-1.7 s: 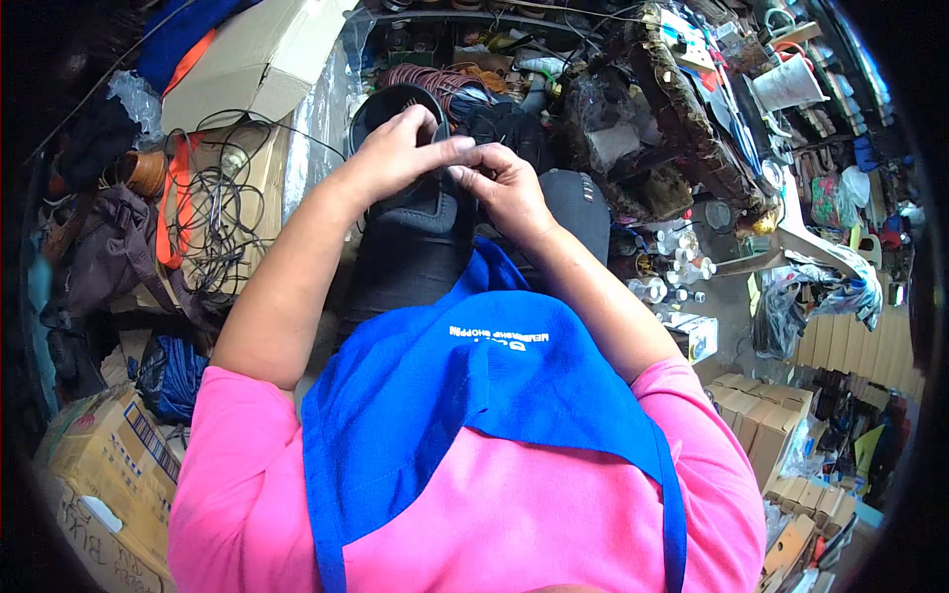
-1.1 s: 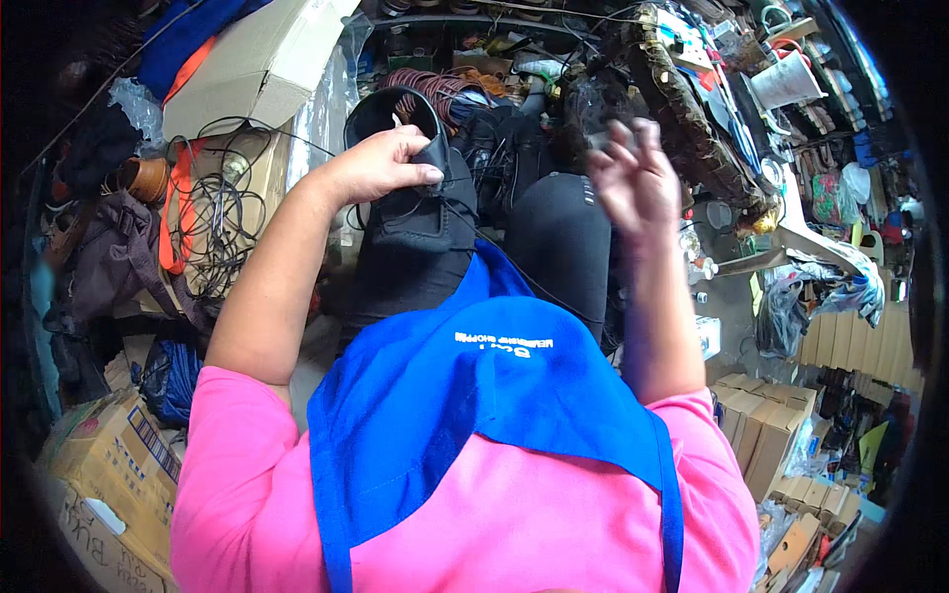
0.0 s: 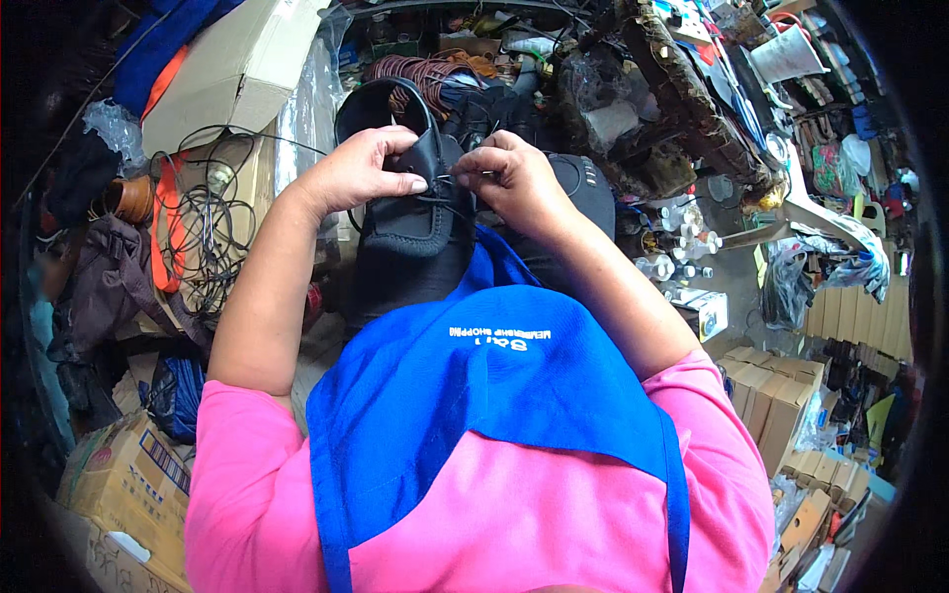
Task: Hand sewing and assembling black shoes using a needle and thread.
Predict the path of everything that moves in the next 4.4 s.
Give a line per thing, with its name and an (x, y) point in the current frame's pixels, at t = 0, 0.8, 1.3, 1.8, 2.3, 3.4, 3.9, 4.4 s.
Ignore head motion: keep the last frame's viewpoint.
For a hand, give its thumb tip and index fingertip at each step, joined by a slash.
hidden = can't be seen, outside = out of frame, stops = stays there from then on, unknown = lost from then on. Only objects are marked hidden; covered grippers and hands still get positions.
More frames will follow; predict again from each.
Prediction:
needle with black thread: (451, 175) (472, 177) (474, 174) (460, 181) (428, 184) hidden (487, 214) (596, 183)
left hand: (419, 193)/(432, 170) (436, 176)/(444, 156) (441, 172)/(454, 160) (433, 180)/(439, 163) (418, 187)/(420, 178) unknown
right hand: (466, 185)/(459, 172) (475, 183)/(467, 179) (473, 180)/(471, 179) (463, 185)/(465, 181) (437, 226)/(427, 134) (424, 211)/(417, 130) (515, 239)/(520, 227) (696, 190)/(690, 186)

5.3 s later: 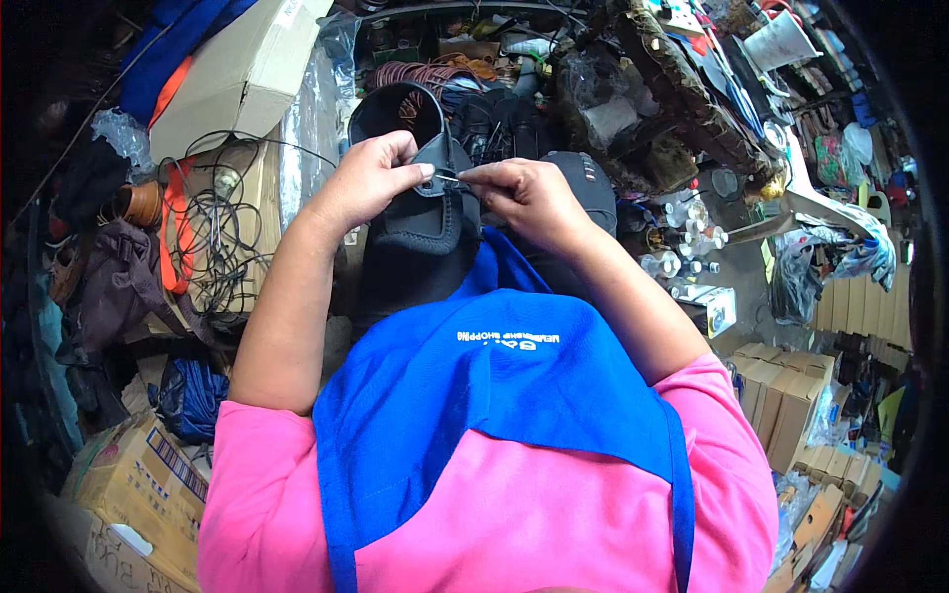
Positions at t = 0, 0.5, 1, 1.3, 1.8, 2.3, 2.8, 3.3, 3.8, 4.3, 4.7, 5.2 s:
black leather shoe upper: (412, 172) (412, 174) (416, 169) (427, 170) (475, 164) (510, 196) (519, 199) (533, 214) stops
needle with black thread: (451, 178) (457, 186) (458, 187) (457, 181) (469, 155) (260, 89) (400, 125) (570, 203) (644, 193) (542, 158) (605, 239) (568, 176)
left hand: (428, 172)/(406, 174) (429, 179)/(427, 174) (440, 186)/(448, 165) (449, 182)/(441, 174) (431, 137)/(428, 124) (140, 100)/(138, 87) (531, 189)/(530, 156) (564, 262)/(517, 247) (609, 183)/(630, 173) (375, 119)/(384, 104) (224, 140)/(227, 108) (524, 172)/(520, 171)
right hand: (481, 193)/(467, 176) (492, 202)/(470, 186) (457, 192)/(464, 188) (451, 204)/(464, 144) (509, 188)/(526, 149) (543, 212)/(561, 139) (851, 236)/(841, 217) (612, 218)/(593, 201) (677, 226)/(673, 211) (693, 208)/(682, 203) (666, 280)/(665, 263) (613, 157)/(604, 162)

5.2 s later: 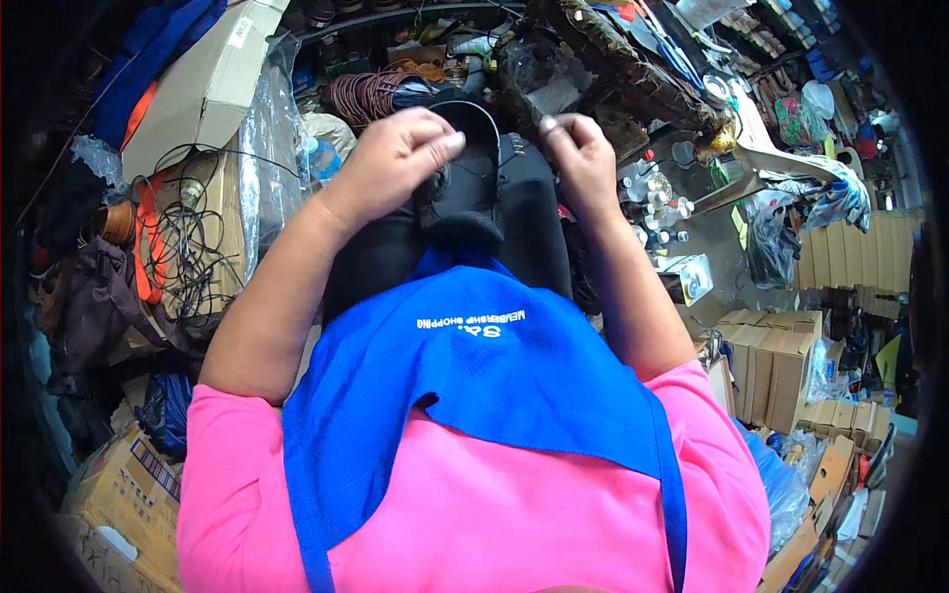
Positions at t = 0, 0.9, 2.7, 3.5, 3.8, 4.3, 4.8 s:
needle with black thread: (501, 148) (475, 186) (462, 174) (537, 260) (346, 206) (452, 201) (469, 210)
blue-handled scissors: (673, 53) (673, 53) (673, 53) (673, 53) (673, 53) (685, 43) (552, 256)
left hand: (453, 147)/(453, 149) (374, 164)/(375, 179) (341, 108)/(303, 118) (521, 315)/(493, 295) (195, 266)/(213, 267) (396, 202)/(396, 172) (454, 216)/(452, 207)
right hand: (546, 125)/(538, 132) (592, 180)/(582, 189) (574, 248)/(583, 275) (677, 138)/(660, 136) (685, 63)/(698, 64) (699, 61)/(709, 69) (609, 300)/(571, 285)

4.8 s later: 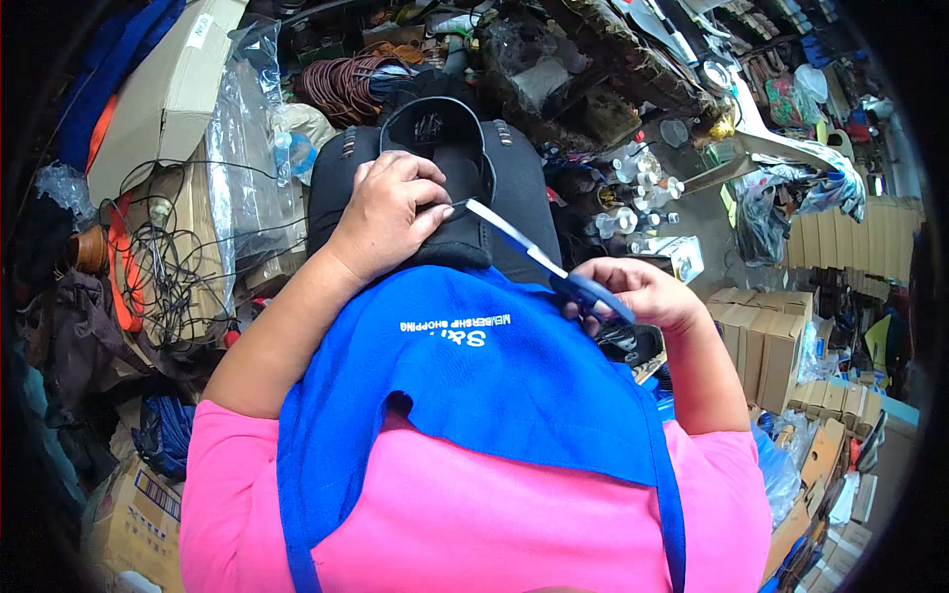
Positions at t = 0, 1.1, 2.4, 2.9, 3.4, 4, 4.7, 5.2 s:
needle with black thread: (457, 208) (442, 216) (403, 182) (430, 145) (440, 198) (431, 165) (429, 154) (438, 186)
blue-handled scissors: (552, 267) (507, 244) (670, 32) (676, 39) stops
left hand: (441, 214)/(439, 205) (438, 223)/(433, 216) (399, 192)/(397, 191) (414, 158)/(418, 162) (427, 210)/(441, 172) (391, 154)/(380, 159) (411, 167)/(417, 147) (412, 191)/(427, 189)
right hand: (608, 305)/(566, 285) (522, 278)/(519, 274) (665, 27)/(673, 27) (445, 150)/(409, 140) (451, 198)/(437, 203) (487, 131)/(451, 134) (436, 163)/(428, 159) (449, 188)/(439, 190)

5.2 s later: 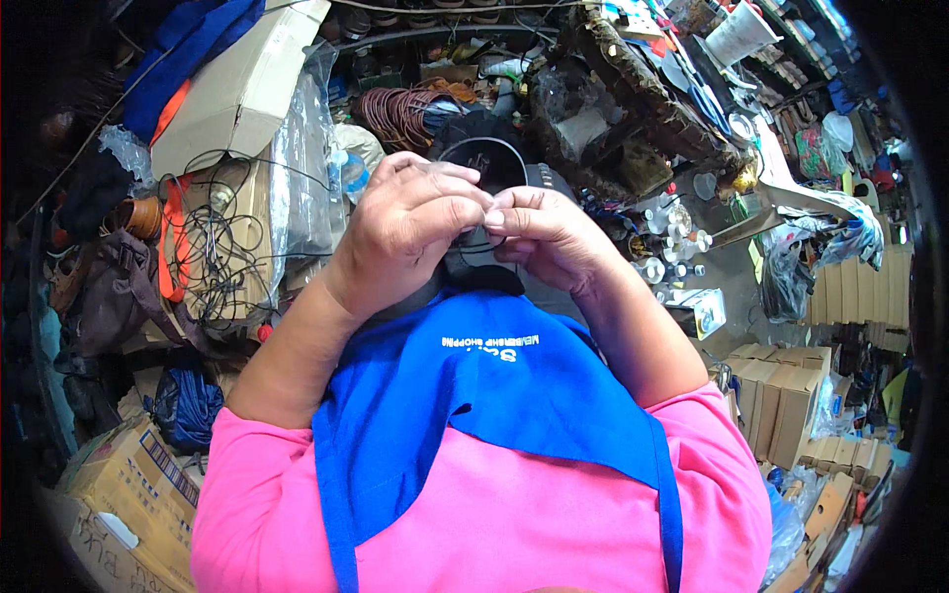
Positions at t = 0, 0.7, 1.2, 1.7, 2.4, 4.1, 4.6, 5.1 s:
black leather shoe upper: (480, 219) (480, 219) (480, 219) (480, 219) (480, 219) (395, 209) (369, 213) (357, 255)
needle with black thread: (486, 212) (479, 223) (477, 223) (426, 153) (479, 151) (497, 211) (434, 180) (446, 238)
left hand: (463, 214)/(477, 212) (469, 221)/(474, 209) (455, 229)/(467, 214) (220, 134)/(214, 122) (224, 159)/(220, 149) (421, 212)/(445, 196) (387, 166)/(430, 161) (379, 234)/(423, 217)
right hand: (496, 215)/(486, 217) (492, 229)/(483, 227) (486, 230)/(480, 229) (597, 217)/(590, 219) (676, 199)/(660, 189) (480, 228)/(495, 207) (415, 208)/(439, 181) (429, 255)/(447, 242)

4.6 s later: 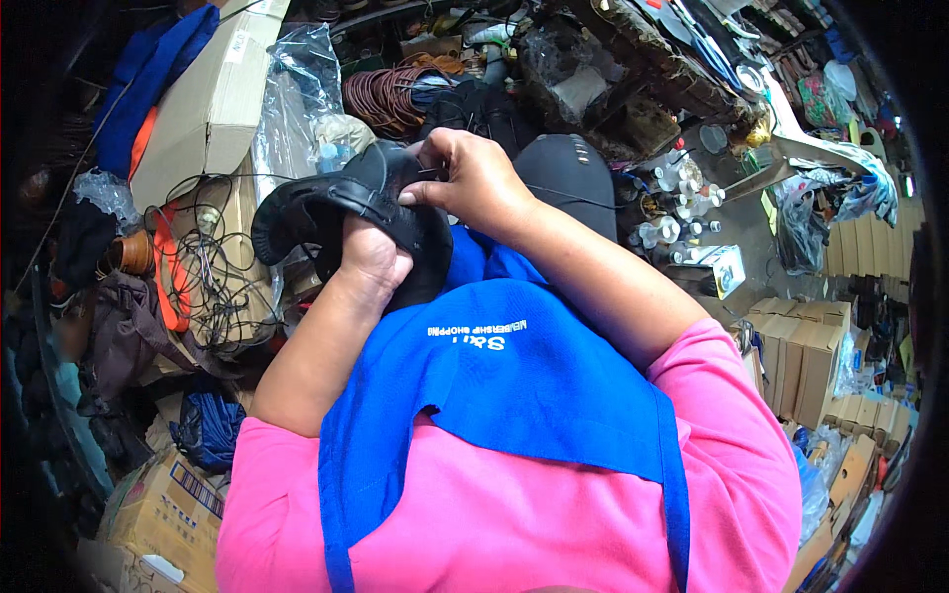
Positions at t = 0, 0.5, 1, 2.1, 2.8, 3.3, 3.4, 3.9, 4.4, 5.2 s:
black leather shoe upper: (363, 212) (356, 260) (360, 308) (433, 280) (416, 305) (426, 248) (427, 235) (339, 355) (453, 214) (406, 254)
needle with black thread: (427, 169) (447, 231) (461, 268) (540, 256) (564, 274) (533, 225) (522, 184) (556, 371) (559, 308) (558, 228)
left hand: (373, 162)/(420, 149) (373, 239)/(420, 212) (374, 291)/(422, 240) (456, 356)/(489, 262) (501, 353)/(537, 267) (480, 268)/(493, 241) (491, 258)/(502, 230) (487, 313)/(507, 289) (474, 291)/(504, 234) (466, 241)/(491, 236)
right hand: (411, 201)/(432, 168) (431, 252)/(449, 235) (441, 298)/(456, 270) (546, 291)/(553, 279) (562, 337)/(601, 282) (528, 278)/(536, 258) (535, 270)/(530, 250) (586, 416)/(605, 369) (572, 188)/(546, 204) (558, 316)/(535, 276)

